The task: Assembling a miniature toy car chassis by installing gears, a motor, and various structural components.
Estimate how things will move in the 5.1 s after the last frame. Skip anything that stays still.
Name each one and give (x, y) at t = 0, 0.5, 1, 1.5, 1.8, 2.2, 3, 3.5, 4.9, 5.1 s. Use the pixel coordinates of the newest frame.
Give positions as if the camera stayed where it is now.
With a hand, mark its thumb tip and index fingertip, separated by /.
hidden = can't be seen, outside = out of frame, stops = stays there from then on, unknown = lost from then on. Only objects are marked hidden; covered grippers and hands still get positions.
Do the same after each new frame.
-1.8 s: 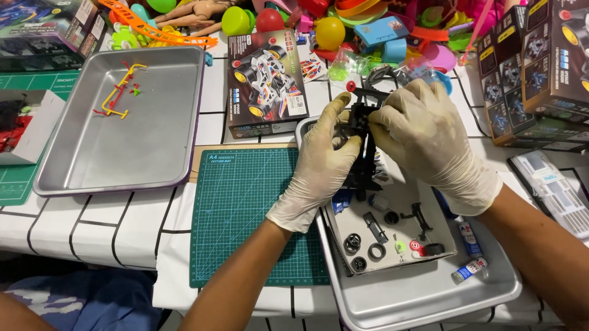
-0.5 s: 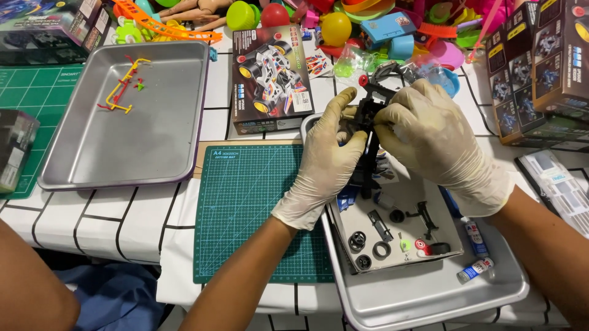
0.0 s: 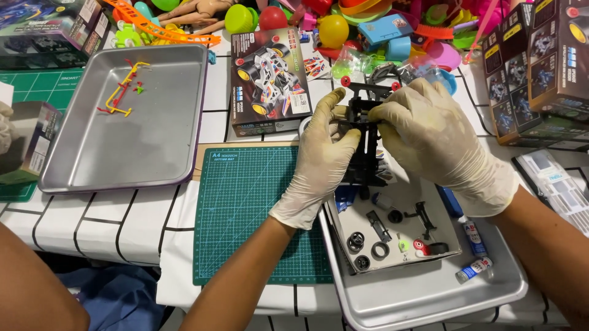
black toy car chassis with red rollers: (364, 134) (364, 134) (364, 132) (366, 131) (367, 132) (367, 130) (367, 130) (367, 129) (375, 124) (371, 124)
left hand: (355, 132)/(346, 92) (355, 132)/(340, 88) (355, 130)/(339, 83) (360, 131)/(343, 81) (361, 132)/(345, 82) (360, 132)/(344, 83) (359, 130)/(345, 84) (359, 129)/(346, 83) (366, 125)/(362, 103) (363, 125)/(345, 97)
right hand: (387, 116)/(375, 109) (378, 121)/(373, 109) (377, 121)/(374, 103) (378, 116)/(378, 105) (376, 114)/(380, 106) (376, 115)/(380, 104) (374, 117)/(380, 104) (375, 113)/(381, 102) (385, 114)/(396, 95) (385, 111)/(397, 96)

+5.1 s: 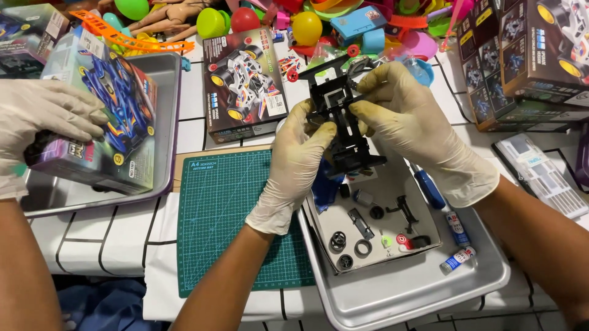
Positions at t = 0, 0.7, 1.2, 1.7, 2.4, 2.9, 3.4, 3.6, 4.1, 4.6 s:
black toy car chassis with red rollers: (342, 121) (317, 114) (327, 122) (334, 130) (334, 136) (338, 143) (347, 140) (349, 140) (349, 140) (350, 145)
small silver motor with blue cap: (364, 198) (370, 174) (376, 154) (388, 170) (403, 190) (390, 185) hidden hidden hidden hidden
left hand: (333, 123)/(316, 96) (312, 112)/(286, 95) (324, 123)/(307, 97) (332, 133)/(312, 101) (331, 141)/(318, 115) (337, 140)/(324, 116) (345, 145)/(335, 118) (346, 144)/(335, 118) (344, 141)/(336, 118) (334, 136)/(337, 114)
right hand: (354, 108)/(365, 92) (369, 199)/(354, 173) (373, 170)/(365, 143) (386, 182)/(378, 181) (399, 211)/(388, 180) (389, 198)/(378, 180) (403, 191)/(393, 186) (408, 213)/(385, 210) (404, 234)/(401, 246) (393, 226)/(393, 234)

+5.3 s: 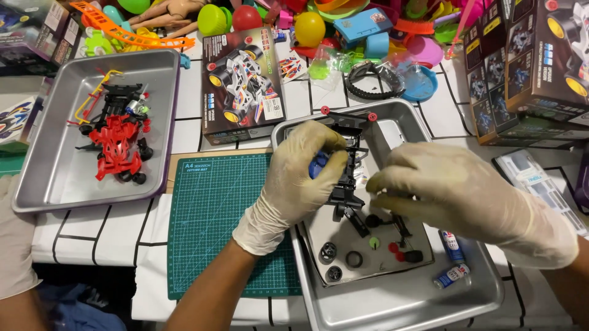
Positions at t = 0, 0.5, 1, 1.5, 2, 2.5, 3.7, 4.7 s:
small silver motor with blue cap: hidden (383, 171) (384, 164) (380, 172) (379, 189) (378, 193) (374, 201) (376, 191)
tiny white pinion gear: hidden hidden (359, 166) (360, 175) (359, 194) (357, 195) (355, 204) (356, 195)
left hand: (343, 151)/(343, 145) (361, 171)/(362, 172) (360, 172)/(359, 164) (363, 180)/(357, 176) (361, 200)/(360, 196) (360, 200)/(359, 199) (357, 209)/(354, 213) (356, 202)/(357, 199)
right hand: (374, 207)/(377, 190) (365, 175)/(368, 165) (364, 178)/(373, 148) (368, 186)/(368, 159) (367, 207)/(366, 177) (366, 209)/(364, 180) (359, 214)/(364, 194) (363, 209)/(360, 180)

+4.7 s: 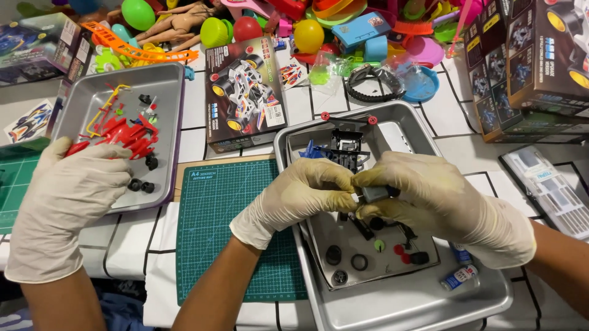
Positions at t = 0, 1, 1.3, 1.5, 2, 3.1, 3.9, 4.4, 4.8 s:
small silver motor with blue cap: (375, 193) (370, 192) (371, 187) (371, 182) (373, 181) (370, 191) (370, 191) (370, 172) (373, 172)
tiny white pinion gear: (355, 198) (353, 195) (353, 192) (355, 188) (353, 181) (353, 195) (355, 194) (353, 178) (358, 182)
left hand: (356, 204)/(357, 202) (354, 202)/(352, 202) (352, 198)/(351, 198) (353, 192)/(346, 195) (352, 184)/(352, 188) (356, 194)/(353, 204) (359, 194)/(355, 204) (353, 185)/(359, 185) (353, 189)/(360, 185)
right hand: (363, 212)/(359, 183) (364, 209)/(356, 175) (365, 203)/(362, 168) (367, 198)/(361, 163) (369, 202)/(361, 162) (363, 200)/(358, 188) (365, 199)/(359, 187) (370, 190)/(366, 152) (375, 181)/(365, 158)

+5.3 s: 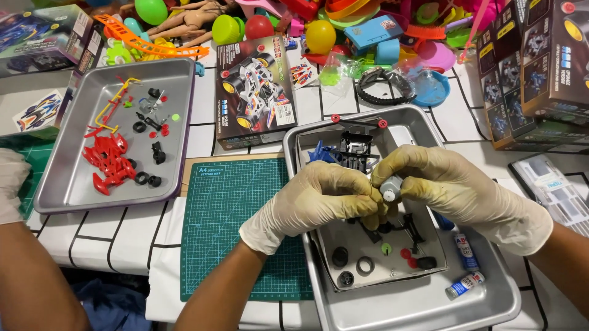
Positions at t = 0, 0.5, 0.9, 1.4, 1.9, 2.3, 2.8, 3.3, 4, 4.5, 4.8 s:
black toy car chassis with red rollers: (356, 157) (356, 166) (354, 166) (357, 166) (357, 171) (354, 166) (355, 170) (359, 162) stops
small silver motor with blue cap: (392, 188) (394, 131) (382, 145) (380, 147) (373, 154) (375, 141) (373, 143) (378, 140) stops
tiny white pinion gear: (389, 196) (377, 169) (369, 151) (364, 154) (359, 157) (360, 151) (361, 143) (364, 141) stops
left hand: (376, 207)/(377, 214) (347, 161)/(332, 151) (347, 164)/(330, 148) (370, 169)/(356, 140) (361, 161)/(354, 154) (342, 157)/(326, 146) (334, 158)/(329, 152) (335, 149)/(331, 151) (336, 148)/(337, 144) (340, 149)/(338, 144) (339, 151)/(340, 128)
right hand: (400, 188)/(379, 182) (396, 140)/(381, 125) (384, 156)/(374, 135) (381, 158)/(379, 134) (373, 163)/(371, 144) (374, 145)/(373, 129) (372, 150)/(372, 134) (376, 145)/(376, 130) (374, 148)/(376, 129) (375, 146)/(377, 127) (378, 143)/(377, 121)

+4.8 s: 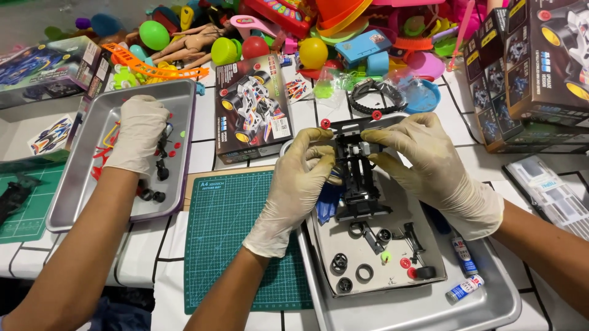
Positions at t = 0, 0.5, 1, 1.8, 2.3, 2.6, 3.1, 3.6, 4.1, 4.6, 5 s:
black toy car chassis with red rollers: (355, 171) (360, 177) (367, 180) (359, 190) (359, 190) (360, 193) (360, 191) (361, 188) stops
small silver motor with blue cap: (370, 148) (365, 154) (364, 155) (360, 164) (358, 166) (358, 169) (359, 166) stops
left hand: (333, 161)/(334, 139) (341, 162)/(346, 144) (344, 168)/(348, 140) (355, 161)/(348, 149) (356, 165)/(353, 154) (358, 167)/(356, 152) (359, 165)/(362, 147) (357, 162)/(352, 147) (358, 164)/(357, 148) stops
right hand: (370, 152)/(367, 131) (364, 155)/(360, 135) (367, 152)/(363, 135) (362, 177)/(366, 150) (365, 173)/(365, 155) (365, 170)/(364, 157) (365, 173)/(365, 154) (373, 161)/(384, 150) (367, 167)/(369, 158) (368, 170)/(363, 150) (372, 179)/(363, 157)

